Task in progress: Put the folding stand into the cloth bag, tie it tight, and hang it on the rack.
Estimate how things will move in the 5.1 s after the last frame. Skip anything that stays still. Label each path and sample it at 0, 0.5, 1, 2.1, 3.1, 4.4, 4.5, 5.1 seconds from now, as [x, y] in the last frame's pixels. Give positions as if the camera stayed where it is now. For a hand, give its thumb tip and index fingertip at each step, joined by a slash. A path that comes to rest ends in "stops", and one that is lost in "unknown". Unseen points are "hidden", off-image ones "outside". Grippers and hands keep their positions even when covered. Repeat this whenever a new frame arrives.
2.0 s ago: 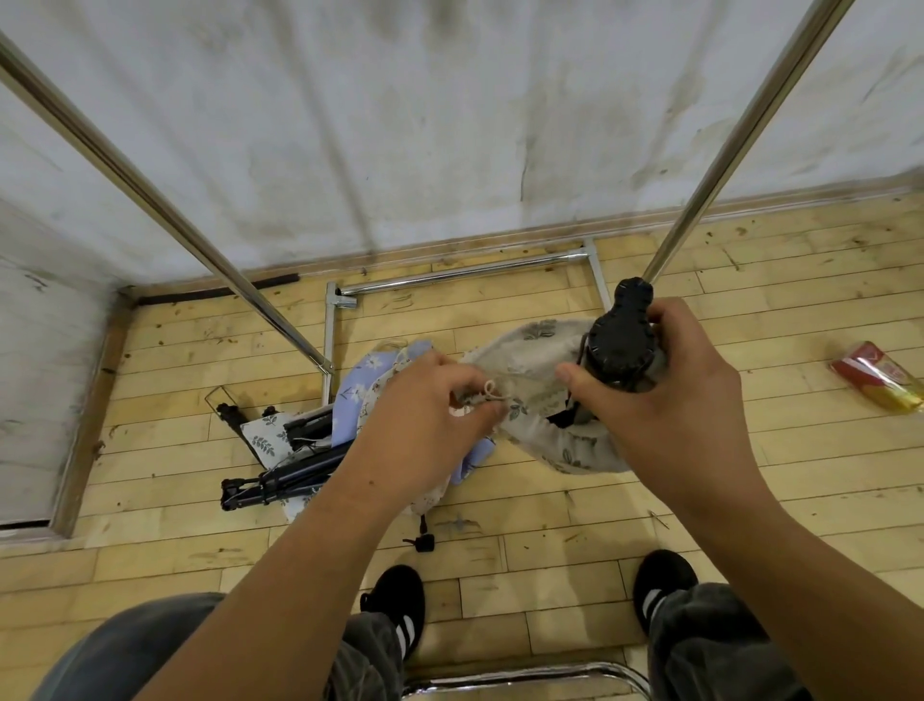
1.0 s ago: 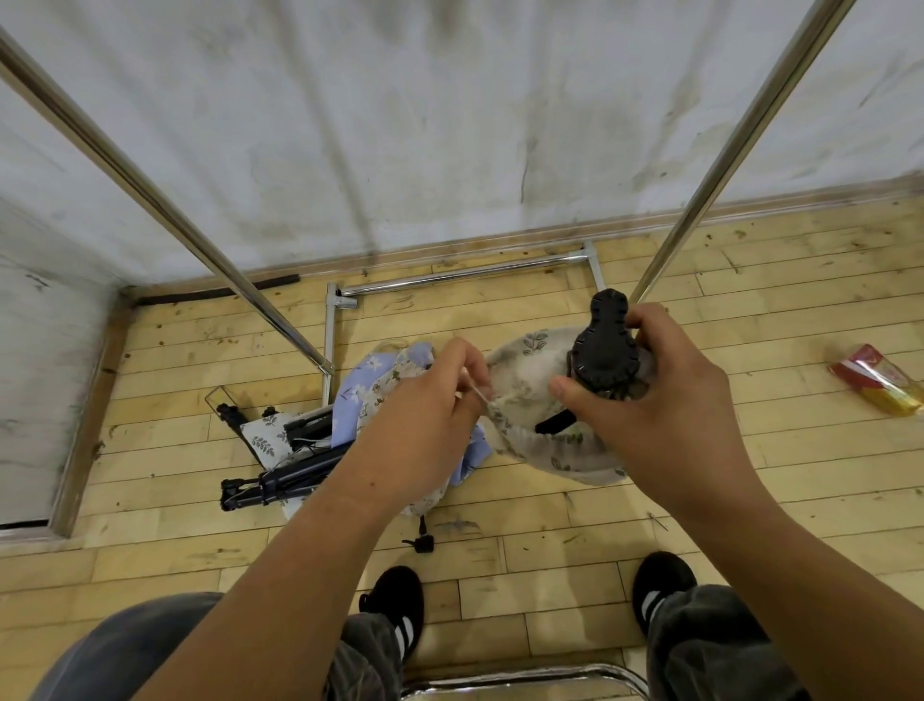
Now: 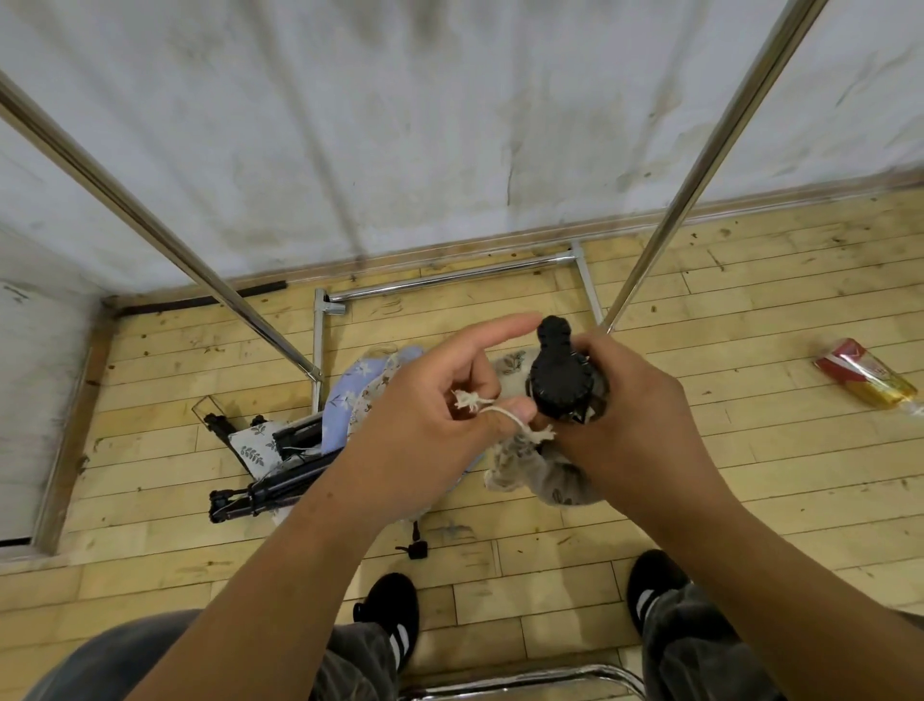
black folding stand (hand pump): [560, 379] [486, 380] [497, 375] [520, 461] [505, 434] hidden hidden hidden
leaf-print drawstring cloth bag: [537, 455] [529, 452] [554, 401] [515, 483] [508, 459] [495, 486] [494, 492] [508, 485]
left hand: [526, 398]/[536, 316] [470, 380]/[492, 328] [471, 378]/[509, 345] [530, 414]/[563, 378] [518, 382]/[532, 376] [544, 403]/[530, 359] [544, 401]/[528, 353] [514, 398]/[516, 371]
right hand: [522, 418]/[541, 365] [543, 420]/[540, 369] [605, 373]/[589, 323] [523, 428]/[503, 346] [512, 399]/[507, 391] [491, 442]/[489, 420] [491, 440]/[489, 426] [496, 446]/[481, 456]

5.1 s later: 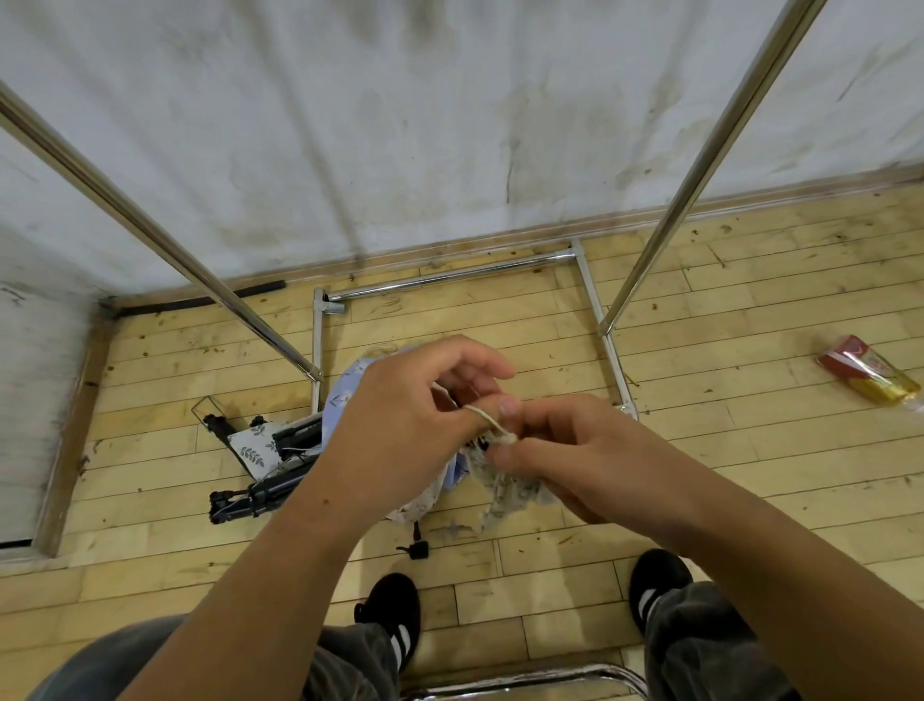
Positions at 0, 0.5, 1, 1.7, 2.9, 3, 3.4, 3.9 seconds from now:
black folding stand (hand pump): hidden [491, 437] [517, 435] [482, 397] [507, 424] [512, 420] [517, 424] [514, 435]
leaf-print drawstring cloth bag: [508, 489] [516, 488] [523, 472] [508, 461] [527, 491] [534, 484] [512, 454] [534, 487]
left hand: [514, 400]/[516, 373] [490, 387]/[495, 357] [505, 438]/[529, 376] [499, 423]/[506, 334] [521, 435]/[520, 338] [523, 441]/[535, 339] [568, 452]/[562, 358] [549, 449]/[561, 368]
right hand: [496, 449]/[481, 459] [511, 403]/[503, 429] [522, 400]/[539, 387] [519, 431]/[533, 423] [512, 387]/[478, 430] [528, 369]/[491, 406] [541, 357]/[514, 392] [524, 379]/[496, 426]

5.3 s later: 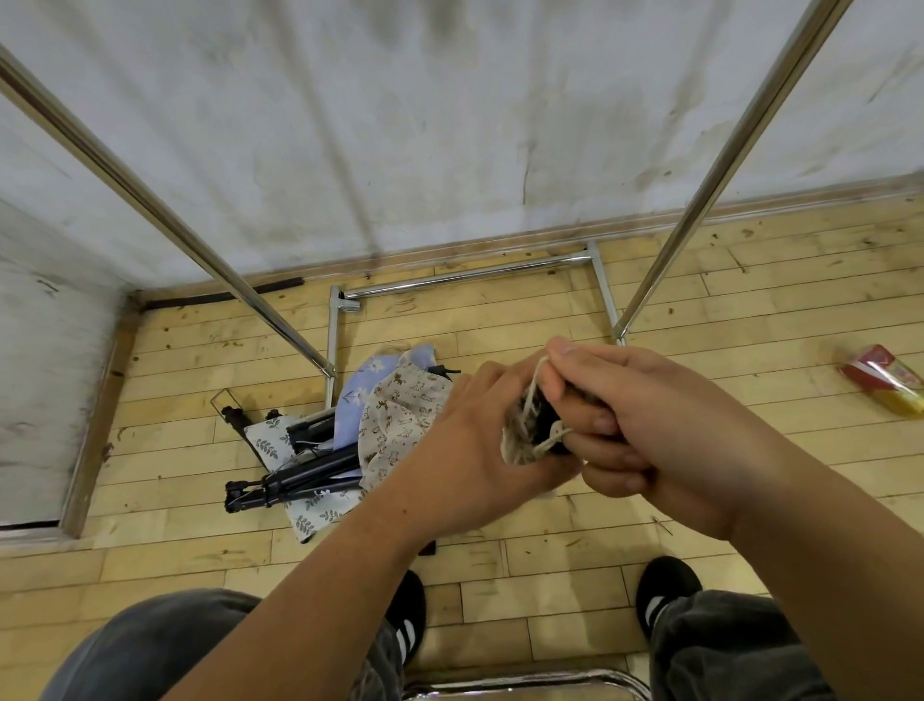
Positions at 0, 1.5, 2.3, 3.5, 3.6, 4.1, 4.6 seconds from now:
black folding stand (hand pump): [541, 419] [530, 421] [525, 438] [530, 432] [530, 436] [509, 442] [486, 449]
leaf-print drawstring cloth bag: [520, 441] [515, 441] [516, 449] hidden hidden [554, 363] [491, 528]
left hand: [579, 460]/[564, 373] [572, 436]/[562, 384] [564, 440]/[565, 427] [566, 426]/[560, 420] [564, 424]/[560, 424] [521, 464]/[527, 405] [529, 466]/[544, 436]
right hand: [550, 344]/[549, 405] [538, 335]/[558, 429] [512, 386]/[515, 432] [522, 368]/[530, 427] [520, 367]/[527, 428] [499, 393]/[512, 451] [490, 451]/[507, 483]

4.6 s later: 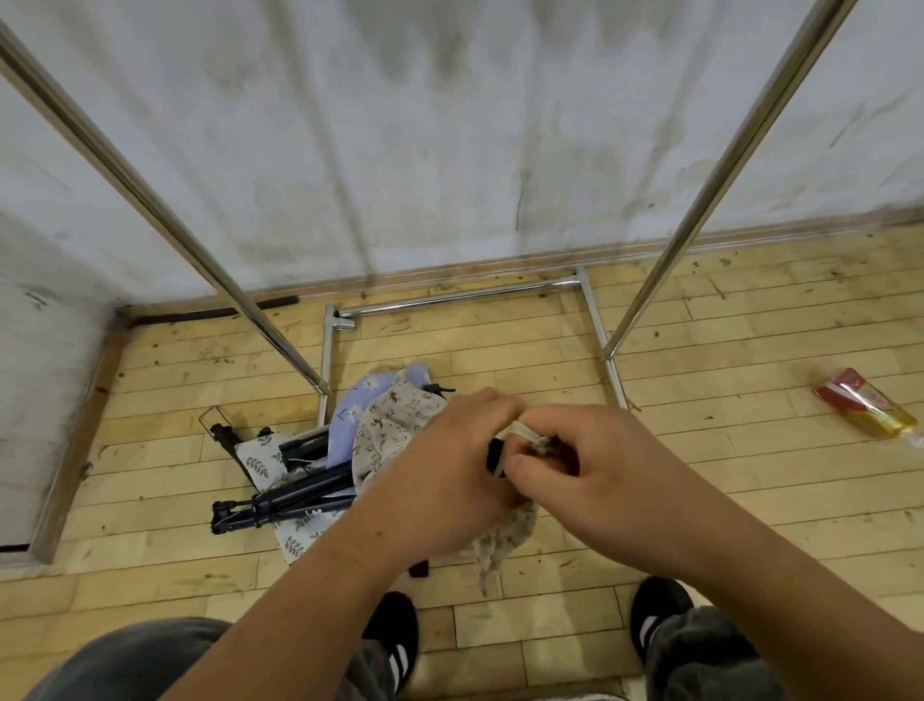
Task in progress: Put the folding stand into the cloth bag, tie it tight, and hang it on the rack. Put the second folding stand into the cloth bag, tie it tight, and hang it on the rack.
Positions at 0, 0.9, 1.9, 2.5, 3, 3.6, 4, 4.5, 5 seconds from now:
black folding stand (hand pump): [497, 455] [353, 346] hidden hidden outside hidden hidden hidden hidden
leaf-print drawstring cloth bag: [502, 532] [402, 465] outside outside [105, 140] [143, 135] stops
left hand: [539, 471]/[551, 443] [306, 149]/[335, 199] unknown
right hand: [505, 454]/[520, 485] [327, 163]/[344, 213] unknown

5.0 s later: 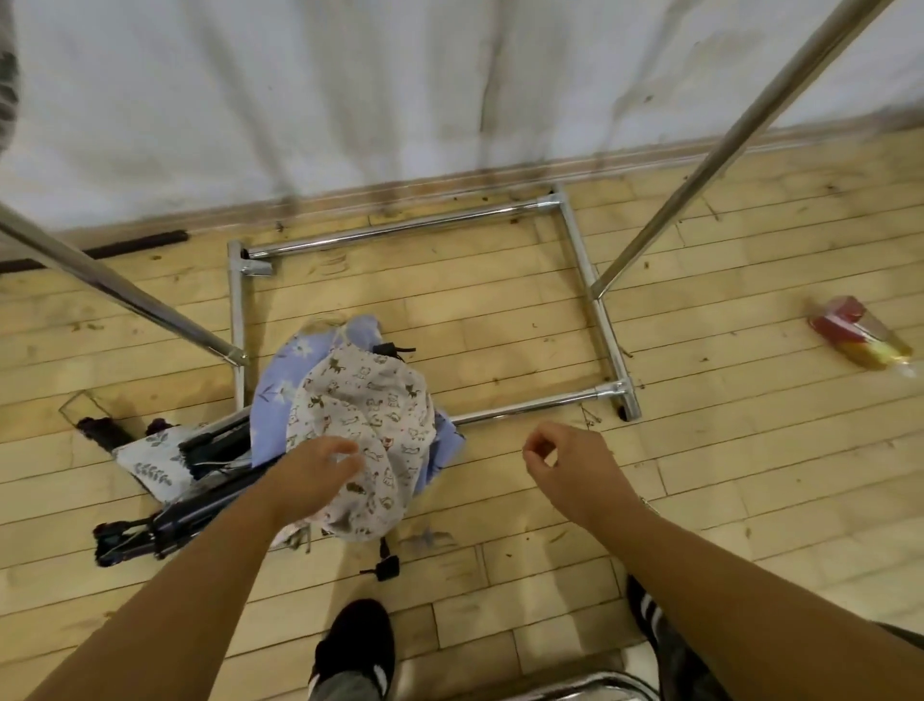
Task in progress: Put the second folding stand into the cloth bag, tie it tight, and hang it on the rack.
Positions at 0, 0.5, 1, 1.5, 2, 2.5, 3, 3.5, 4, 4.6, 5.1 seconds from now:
cream animal-print drawstring bag: [364, 438] [364, 438] [366, 448] [367, 439] [401, 392] [529, 399] [510, 430] [525, 418] [572, 378] [544, 350] [493, 406]
left hand: [365, 456]/[361, 448] [370, 410]/[364, 430] [370, 421]/[356, 429] [353, 421]/[348, 431] [381, 361]/[387, 362] [524, 597]/[475, 523] [338, 278]/[453, 368] [498, 302]/[500, 314] [627, 427]/[624, 335] [452, 277]/[464, 294] [499, 232]/[548, 221]
right hand: [525, 455]/[522, 459] [572, 454]/[572, 443] [557, 440]/[561, 440] [551, 435]/[560, 433] [576, 397]/[550, 407] [692, 359]/[627, 405] [674, 423]/[637, 440] [663, 422]/[638, 448] [906, 237]/[708, 337] [710, 346]/[695, 365] [751, 334]/[706, 311]

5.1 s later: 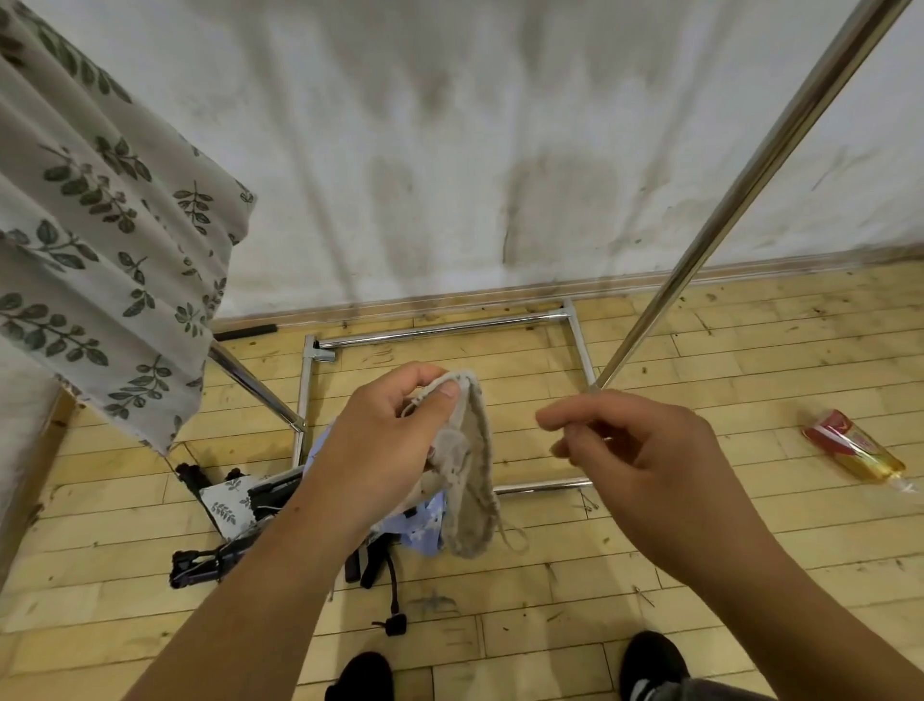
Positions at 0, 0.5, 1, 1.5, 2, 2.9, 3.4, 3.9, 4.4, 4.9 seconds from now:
cream animal-print drawstring bag: [465, 465] [494, 481] [510, 465] [492, 471] [501, 506] [475, 466] [470, 496] [480, 489] [504, 478] [548, 478]
black folding stand (hand pump): hidden hidden hidden hidden hidden [334, 516] [322, 523] [323, 536] [345, 475] [343, 508]
left hand: [456, 372]/[473, 370] [490, 387]/[500, 389] [486, 399]/[497, 397] [479, 397]/[482, 386] [390, 406]/[398, 405] [351, 513]/[340, 508] [338, 535]/[330, 510] [341, 532]/[326, 515] [363, 482]/[348, 461] [372, 518]/[383, 456]
right hand: [567, 429]/[539, 417] [525, 467]/[493, 464] [536, 469]/[526, 411] [513, 468]/[547, 419] [549, 438]/[532, 467] [495, 475]/[499, 482] [500, 491]/[498, 496] [511, 495]/[510, 499] [536, 473]/[537, 478] [577, 450]/[580, 458]

